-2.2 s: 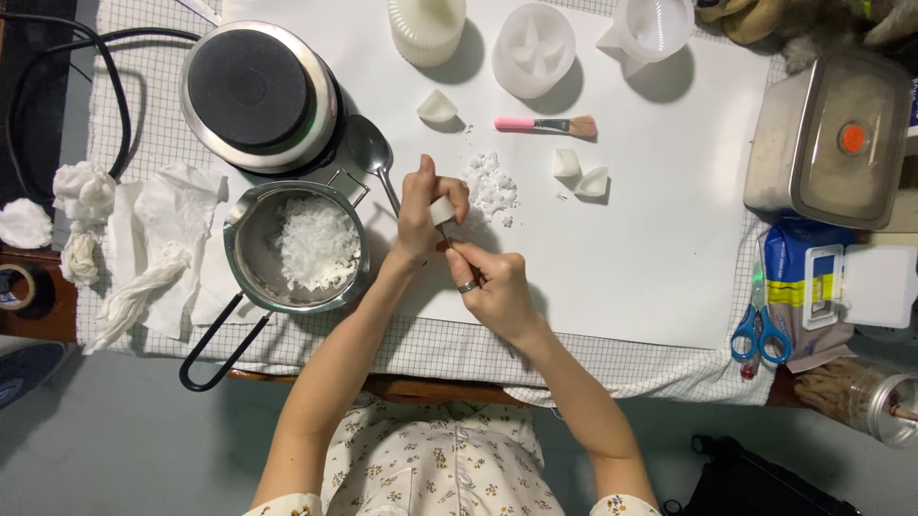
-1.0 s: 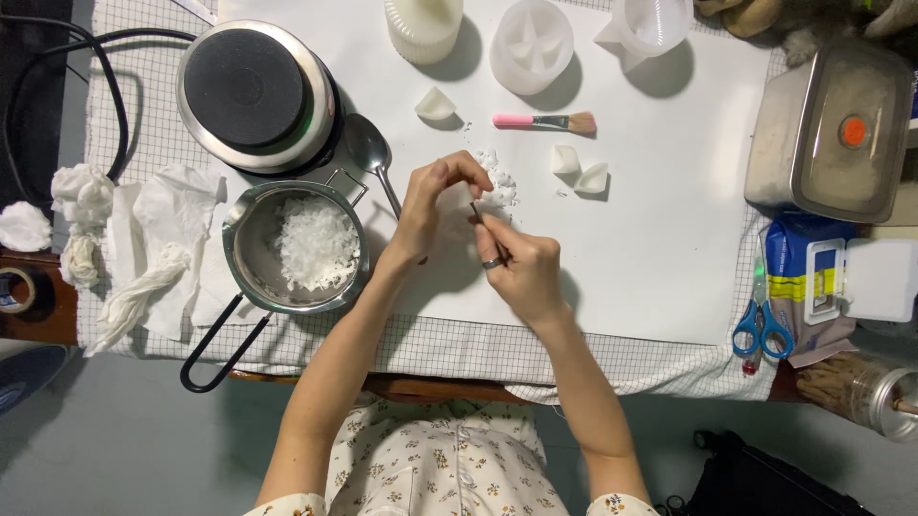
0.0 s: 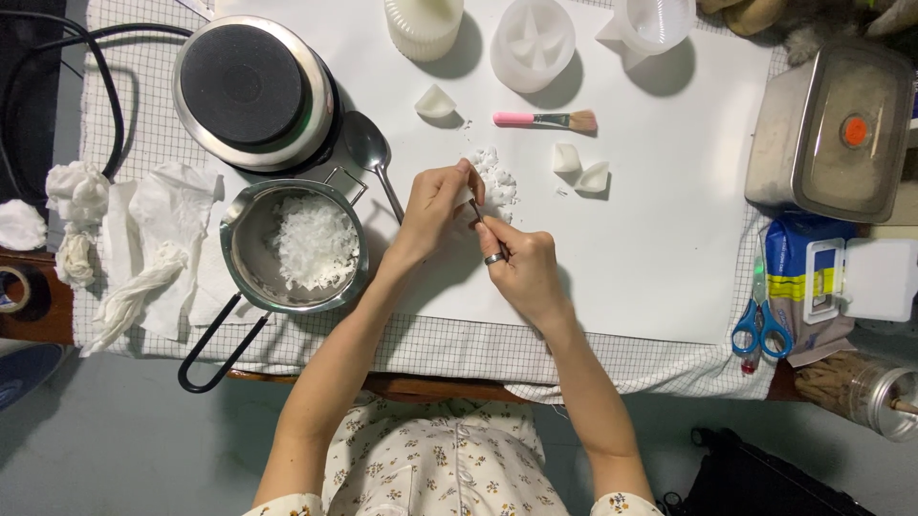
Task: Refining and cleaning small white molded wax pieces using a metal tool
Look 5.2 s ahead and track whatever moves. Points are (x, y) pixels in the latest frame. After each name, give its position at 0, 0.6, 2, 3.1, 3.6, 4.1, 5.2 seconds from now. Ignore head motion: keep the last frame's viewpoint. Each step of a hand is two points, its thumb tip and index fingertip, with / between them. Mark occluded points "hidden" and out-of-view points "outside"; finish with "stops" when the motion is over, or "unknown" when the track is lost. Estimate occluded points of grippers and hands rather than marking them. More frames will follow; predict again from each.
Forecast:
thin metal sculpting tool: (505, 251) (492, 267) (499, 260) (501, 260) (499, 257) (495, 262) (492, 271)
left hand: (469, 166)/(487, 211) (458, 161)/(487, 208) (461, 159)/(486, 206) (427, 153)/(482, 198) (464, 170)/(480, 205) stops
right hand: (481, 227)/(474, 231) (464, 238)/(456, 238) (471, 231)/(468, 252) (476, 229)/(462, 227) (478, 232)/(473, 250) (471, 233)/(469, 257) (467, 234)/(469, 260)

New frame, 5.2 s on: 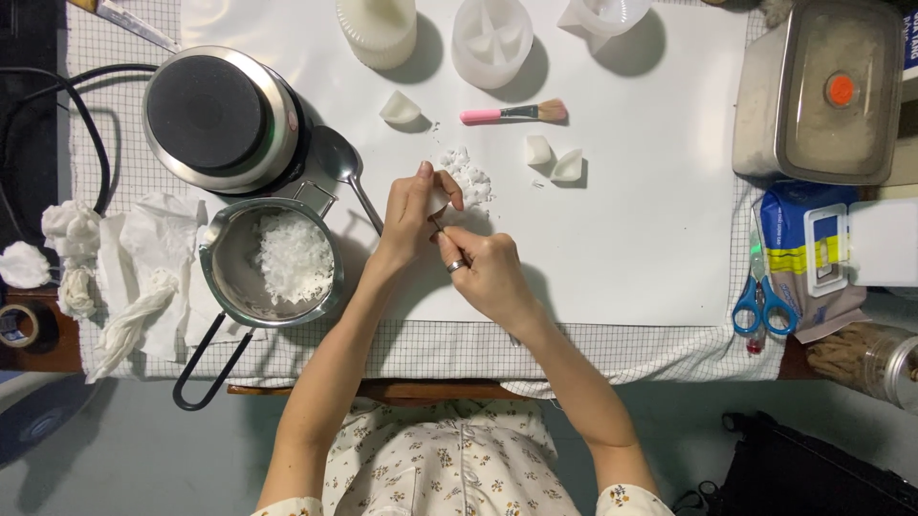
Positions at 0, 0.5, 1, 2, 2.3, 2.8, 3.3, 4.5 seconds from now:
small white wax piece: (438, 202) (431, 203) (423, 180) (439, 204) (437, 201) stops
thin metal sculpting tool: (470, 268) (467, 272) (479, 267) (483, 251) (482, 252) (472, 261) (470, 263) (465, 273)
left hand: (429, 166)/(465, 212) (426, 162)/(458, 214) (378, 155)/(453, 164) (435, 165)/(463, 201) (430, 162)/(462, 207) (428, 162)/(465, 209) (426, 158)/(464, 206) (415, 162)/(456, 211)
right hand: (441, 233)/(446, 259) (432, 238)/(445, 272) (447, 232)/(430, 244) (457, 228)/(457, 245) (453, 229)/(450, 247) (440, 234)/(435, 250) (438, 234)/(435, 252) (432, 240)/(438, 272)

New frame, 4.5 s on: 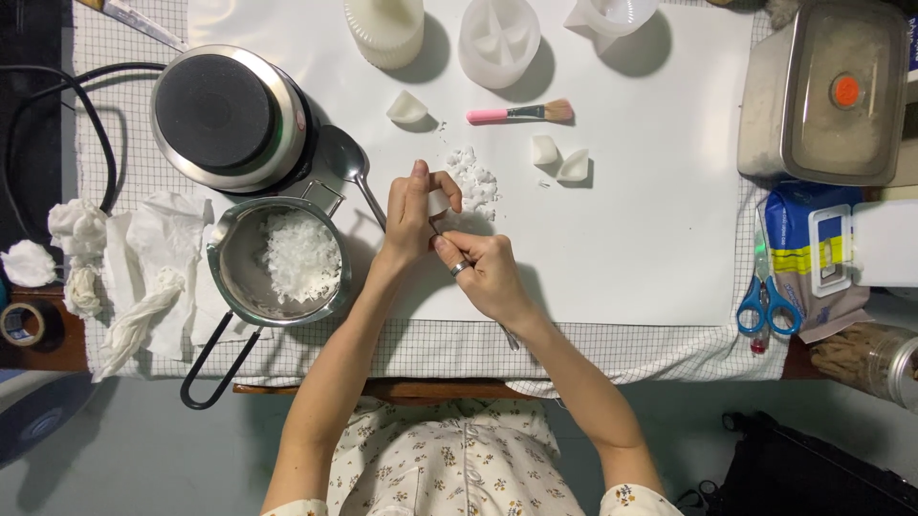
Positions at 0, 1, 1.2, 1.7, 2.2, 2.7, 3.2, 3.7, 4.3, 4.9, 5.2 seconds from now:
small white wax piece: (438, 202) (427, 173) (433, 168) (435, 185) (448, 207) (451, 206) (455, 208) (446, 202) (438, 201) stops
thin metal sculpting tool: (472, 274) (501, 252) (517, 235) (557, 226) (520, 237) (520, 240) (512, 252) (515, 245) (499, 261) (494, 262) (510, 243)
left hand: (423, 163)/(463, 212) (408, 154)/(444, 131) (414, 161)/(457, 148) (419, 157)/(454, 161) (454, 170)/(468, 198) (451, 169)/(463, 207) (446, 172)/(471, 204) (435, 168)/(468, 206) (416, 175)/(457, 202) (402, 170)/(452, 205) (413, 176)/(459, 204)
right hand: (439, 241)/(445, 273) (471, 224)/(459, 230) (484, 214)/(481, 211) (475, 220)/(513, 236) (465, 219)/(470, 220) (472, 214)/(471, 211) (459, 230)/(458, 230) (461, 221)/(462, 219) (450, 239)/(450, 242) (443, 239)/(445, 239) (458, 225)/(456, 221)

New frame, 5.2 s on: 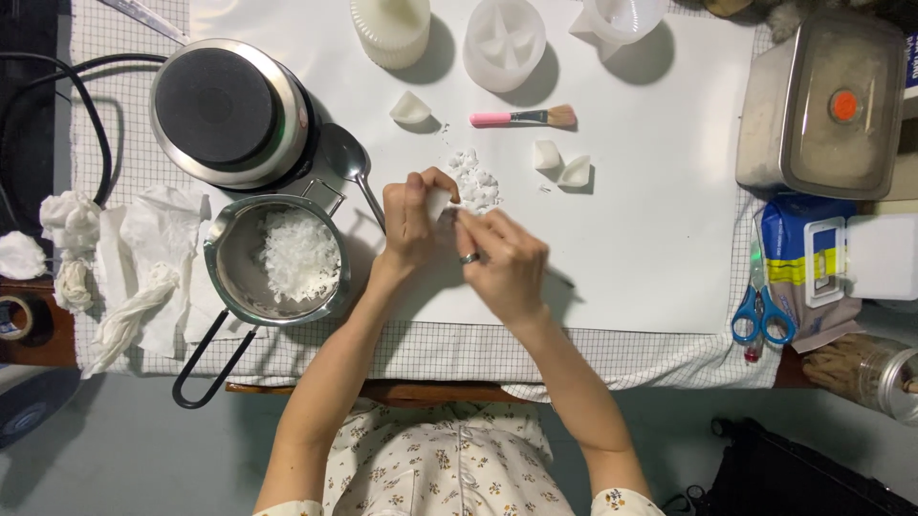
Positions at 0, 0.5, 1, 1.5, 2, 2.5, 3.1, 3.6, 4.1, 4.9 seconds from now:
thin metal sculpting tool: (512, 247) (499, 267) (528, 245) (512, 262) (518, 256) (524, 250) (514, 262) (513, 264) (508, 267) (503, 268)
right hand: (460, 227)/(458, 223) (447, 243)/(447, 241) (472, 215)/(469, 202) (448, 235)/(452, 234) (465, 226)/(464, 222) (469, 215)/(466, 213) (460, 231)/(459, 225) (461, 235)/(458, 227) (454, 242)/(453, 240) (448, 240)/(449, 236)

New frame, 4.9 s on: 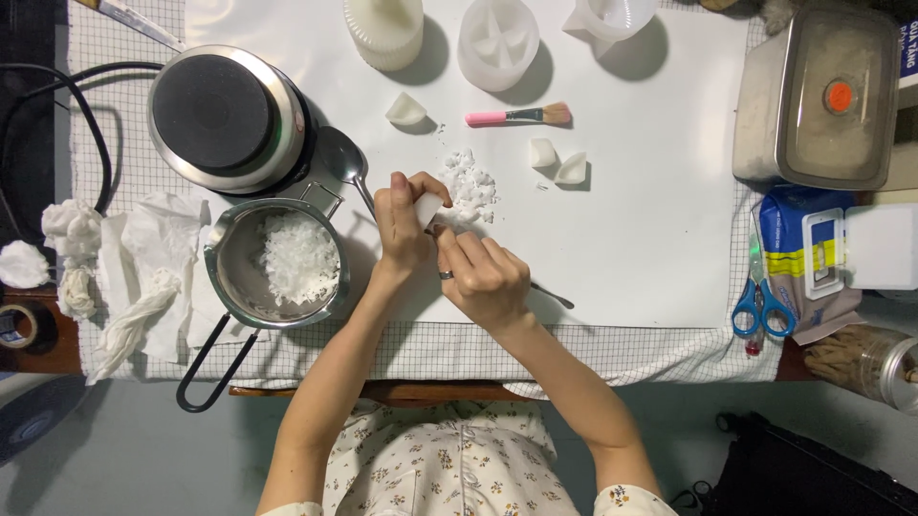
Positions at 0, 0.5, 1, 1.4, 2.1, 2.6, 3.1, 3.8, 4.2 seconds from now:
small white wax piece: (426, 209) (441, 208) (435, 208) (432, 210) (437, 220) (436, 183) (436, 196) (451, 204) (446, 209)
thin metal sculpting tool: (501, 267) (521, 254) (513, 258) (509, 263) (489, 265) (552, 238) (534, 240) (525, 253) (514, 261)
left hand: (399, 176)/(455, 208) (418, 176)/(468, 207) (412, 179)/(464, 207) (404, 174)/(458, 202) (404, 200)/(460, 203) (407, 165)/(447, 165) (420, 177)/(441, 188) (439, 186)/(466, 205) (426, 195)/(459, 221)
right hand: (445, 241)/(446, 237) (468, 225)/(463, 218) (460, 234)/(459, 230) (459, 232)/(454, 226) (446, 240)/(445, 257) (471, 219)/(508, 240) (471, 219)/(479, 221) (472, 220)/(472, 223) (460, 234)/(461, 246)

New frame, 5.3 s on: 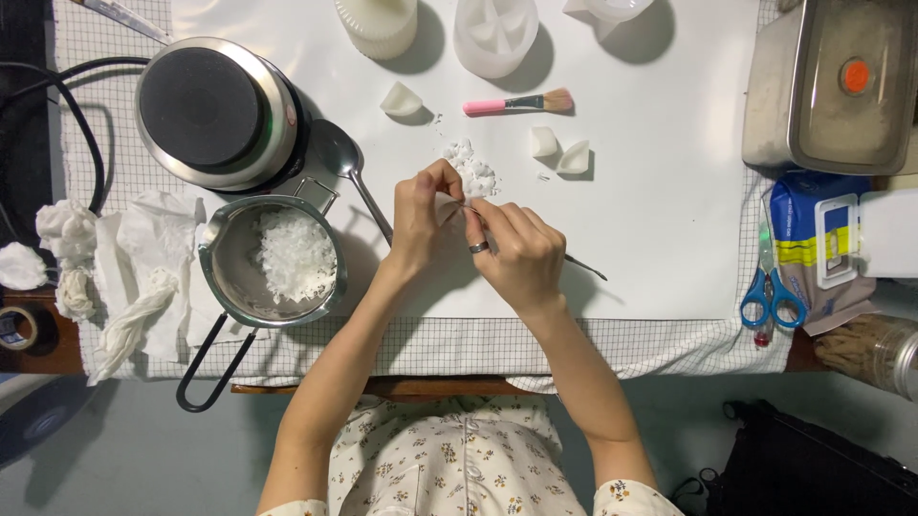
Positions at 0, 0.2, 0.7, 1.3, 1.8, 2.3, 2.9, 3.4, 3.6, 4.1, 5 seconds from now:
thin metal sculpting tool: (532, 241) (525, 239) (523, 255) (516, 262) (522, 255) (518, 260) (518, 263) (524, 256) (524, 256) (516, 264) (521, 258)
left hand: (427, 174)/(464, 202) (415, 180)/(457, 204) (408, 206)/(475, 206) (415, 217)/(474, 202) (412, 219)/(470, 211) (421, 224)/(472, 204) (413, 215)/(467, 212) (411, 219)/(469, 213) (421, 231)/(470, 214) stops
right hand: (468, 209)/(472, 207) (469, 209)/(471, 207) (463, 225)/(467, 224) (458, 236)/(456, 240) (464, 227)/(464, 227) (458, 243)/(458, 240) (461, 241)/(457, 239) (470, 231)/(467, 233) (471, 235)/(467, 238) (458, 245)/(457, 250) (466, 237)/(464, 239)

